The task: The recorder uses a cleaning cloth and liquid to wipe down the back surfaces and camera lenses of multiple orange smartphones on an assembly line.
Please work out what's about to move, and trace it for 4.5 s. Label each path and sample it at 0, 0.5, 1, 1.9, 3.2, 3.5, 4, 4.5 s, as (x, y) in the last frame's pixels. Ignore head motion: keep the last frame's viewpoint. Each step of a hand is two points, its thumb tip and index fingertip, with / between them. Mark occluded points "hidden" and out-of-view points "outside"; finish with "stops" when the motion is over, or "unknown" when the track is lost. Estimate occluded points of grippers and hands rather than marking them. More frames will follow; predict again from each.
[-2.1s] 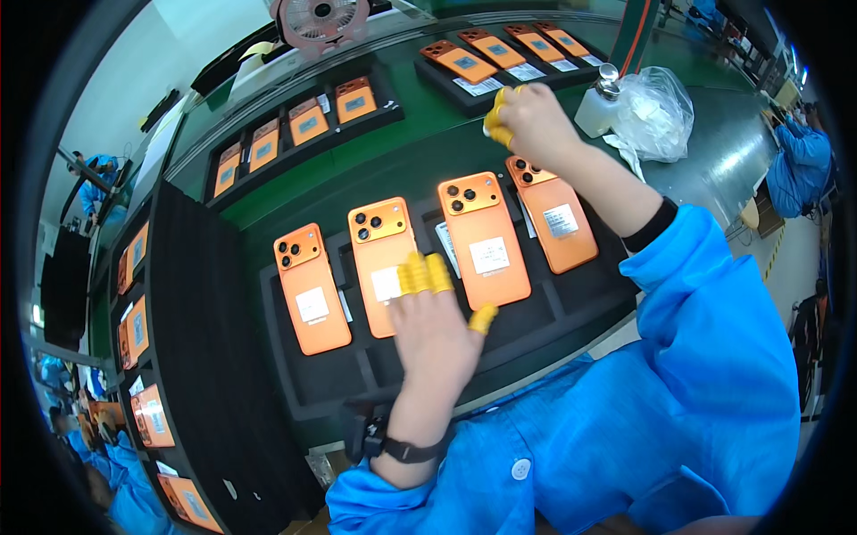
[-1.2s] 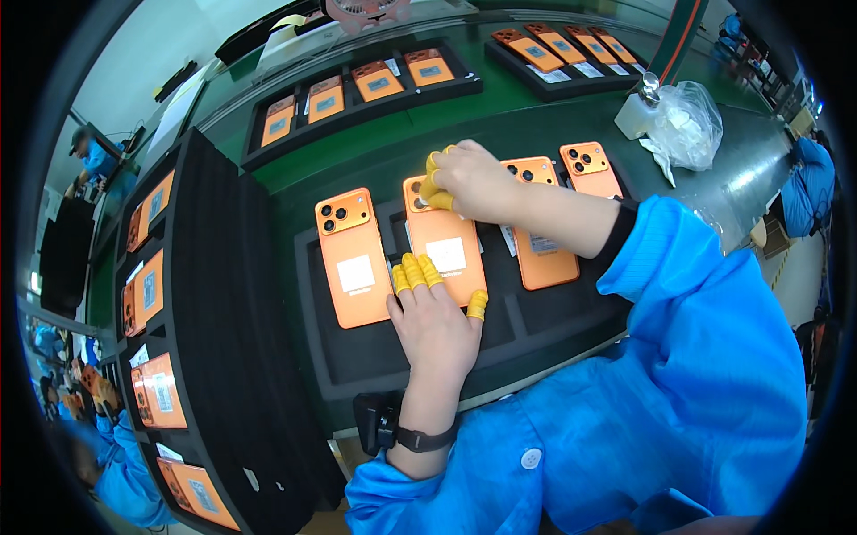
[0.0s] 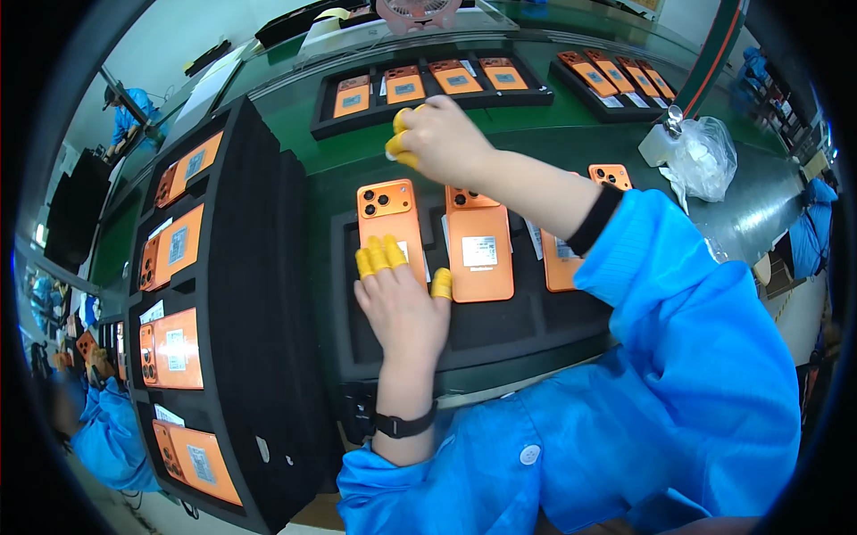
white cleaning cloth: (392, 151) (431, 166) (471, 184) (641, 173) (682, 122) (623, 127) (435, 168) (442, 174)
left hand: (443, 280)/(389, 249) (426, 281)/(389, 275) (425, 282)/(378, 257) (412, 314)/(355, 269) (469, 328)/(439, 281) (464, 331)/(443, 281) (468, 336)/(458, 285) (468, 333)/(457, 285)
right hand: (401, 162)/(396, 159) (385, 186)/(383, 183) (460, 169)/(457, 161) (656, 177)/(657, 165) (693, 120)/(698, 117) (678, 116)/(680, 110) (478, 203)/(467, 200) (476, 204)/(474, 207)

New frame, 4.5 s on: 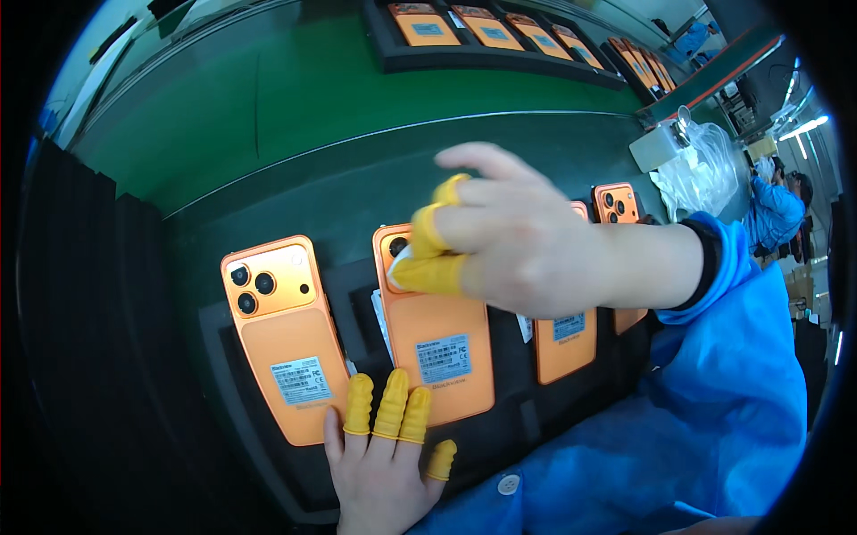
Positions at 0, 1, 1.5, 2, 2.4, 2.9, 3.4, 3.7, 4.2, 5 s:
white cleaning cloth: (399, 270) (671, 208) (673, 211) (670, 215) (650, 218) (658, 227) stops
white cleaning cloth: (666, 191) (666, 191) (666, 191) (666, 191) (666, 191) (679, 179) (617, 289) (575, 322) (583, 348) (610, 306)
left hand: (443, 447)/(420, 392) (451, 454)/(396, 397) (414, 439)/(350, 401) (502, 463)/(471, 436) (505, 445)/(480, 426) (564, 395)/(553, 355) (640, 320)/(608, 245) (614, 356)/(586, 242) (610, 343)/(581, 250) (603, 329)/(593, 259)
right hand: (449, 280)/(444, 282) (670, 205)/(671, 190) (672, 213)/(670, 200) (663, 214)/(663, 203) (646, 229)/(647, 218) (691, 188)/(692, 180) (675, 295)/(655, 267) (643, 255)/(635, 231) (628, 323)/(617, 302) (648, 311)/(635, 233)

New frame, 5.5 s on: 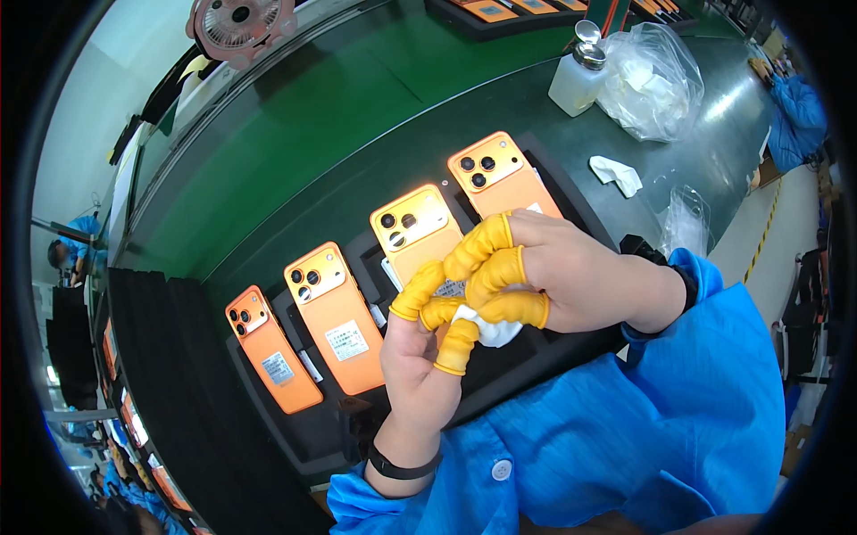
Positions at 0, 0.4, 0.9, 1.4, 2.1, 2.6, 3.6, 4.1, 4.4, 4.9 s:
white cleaning cloth: (490, 326) (496, 345) (598, 49) (596, 39) (396, 229) (394, 227) (395, 229) (394, 230) (394, 204) (428, 238)
left hand: (470, 330)/(435, 266) (503, 344)/(442, 267) (481, 331)/(428, 284) (495, 331)/(433, 280) (495, 331)/(440, 285) (498, 338)/(436, 283) (495, 337)/(439, 290) (494, 336)/(439, 286) (496, 339)/(433, 285) (494, 345)/(433, 288)
right hand: (487, 317)/(469, 294) (504, 357)/(481, 340) (603, 44)/(603, 32) (604, 39)/(605, 29) (425, 223)/(409, 221) (419, 220)/(404, 220) (430, 223)/(419, 216) (427, 227)/(424, 220) (429, 213)/(414, 210) (453, 225)/(440, 220)

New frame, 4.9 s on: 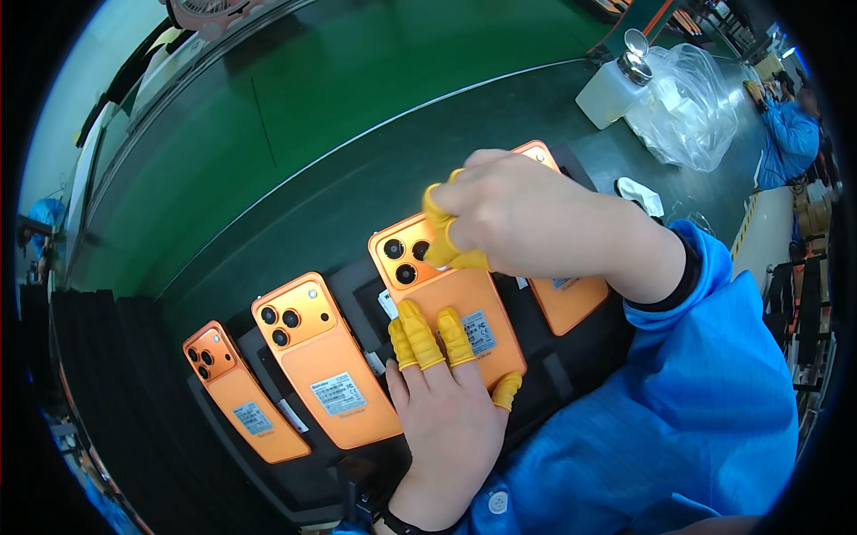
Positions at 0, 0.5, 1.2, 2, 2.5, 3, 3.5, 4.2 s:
white cleaning cloth: (437, 263) (514, 135) (526, 159) (394, 279) (418, 265) (422, 221) (419, 218) (210, 348)
right hand: (473, 252)/(456, 244) (531, 136)/(535, 120) (561, 155)/(545, 143) (434, 294)/(425, 283) (461, 260)/(454, 251) (456, 215)/(442, 203) (446, 207)/(430, 187) (223, 331)/(221, 320)

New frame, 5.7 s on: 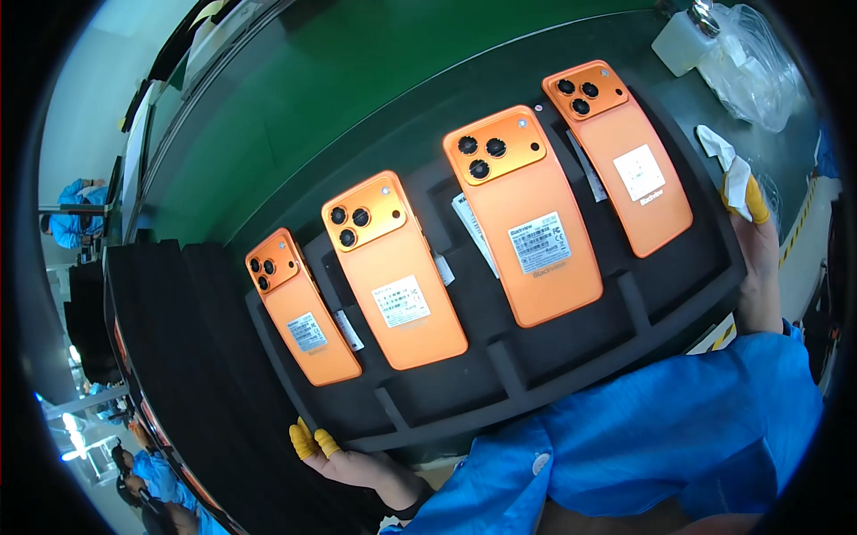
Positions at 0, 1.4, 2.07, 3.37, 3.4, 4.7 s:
white cleaning cloth: (738, 186) (780, 197) stops
orange smartphone: (525, 217) (549, 221) (523, 210) (518, 222) (519, 222) (527, 216)
orange smartphone: (621, 158) (615, 158) (609, 157) (639, 174) stops
black foam tray: (482, 274) (527, 265) stops
left hand: (316, 439)/(295, 424) (544, 317)/(512, 261) (558, 295)/(505, 284) (570, 316)/(505, 278) (571, 315)/(503, 278) (514, 259)/(466, 235)
right hand: (756, 188)/(730, 163) (707, 167)/(713, 121) (634, 230)/(660, 188) (631, 261)/(667, 201) (632, 260)/(668, 200) (646, 219)/(649, 144)

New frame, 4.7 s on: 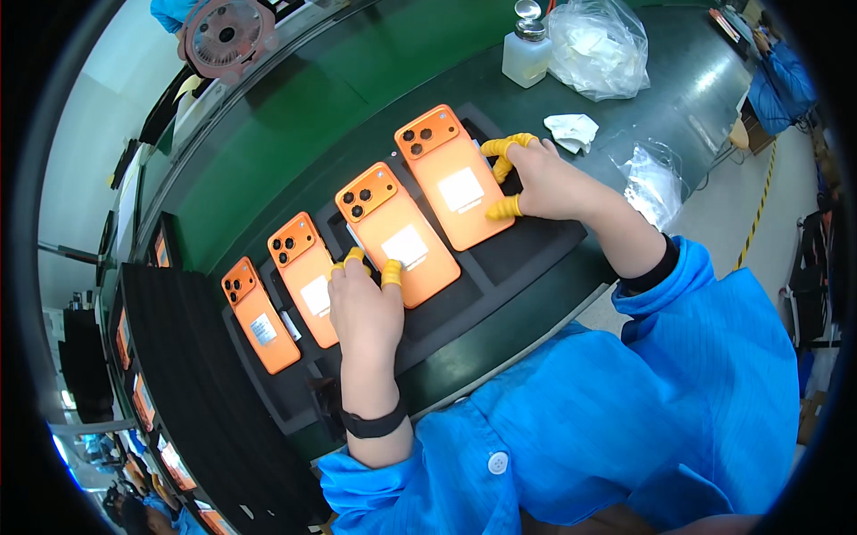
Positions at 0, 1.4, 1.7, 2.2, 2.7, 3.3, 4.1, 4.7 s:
white cleaning cloth: (572, 136) (572, 136) (572, 136) (562, 129) (375, 249) (413, 232) (489, 184) (537, 158)
orange smartphone: (398, 235) (365, 215) (360, 215) (373, 219) (372, 215) (380, 219) (353, 219) (363, 234)
orange smartphone: (454, 177) (472, 152) (453, 178) (437, 169) (437, 169) (437, 169) (437, 169) (441, 191)
left hand: (388, 267)/(355, 257) (319, 218)/(344, 209) (310, 223)/(333, 209) (322, 223)/(343, 207) (326, 222)/(349, 205) (338, 225)/(356, 209) (329, 239)/(336, 216) (349, 238)/(354, 231)
right hand: (495, 212)/(485, 152) (490, 119)/(480, 127) (480, 180)/(479, 152) (575, 146)/(575, 129) (418, 252)/(397, 245) (432, 245)/(425, 225) (521, 194)/(505, 184) (480, 247)/(479, 215)

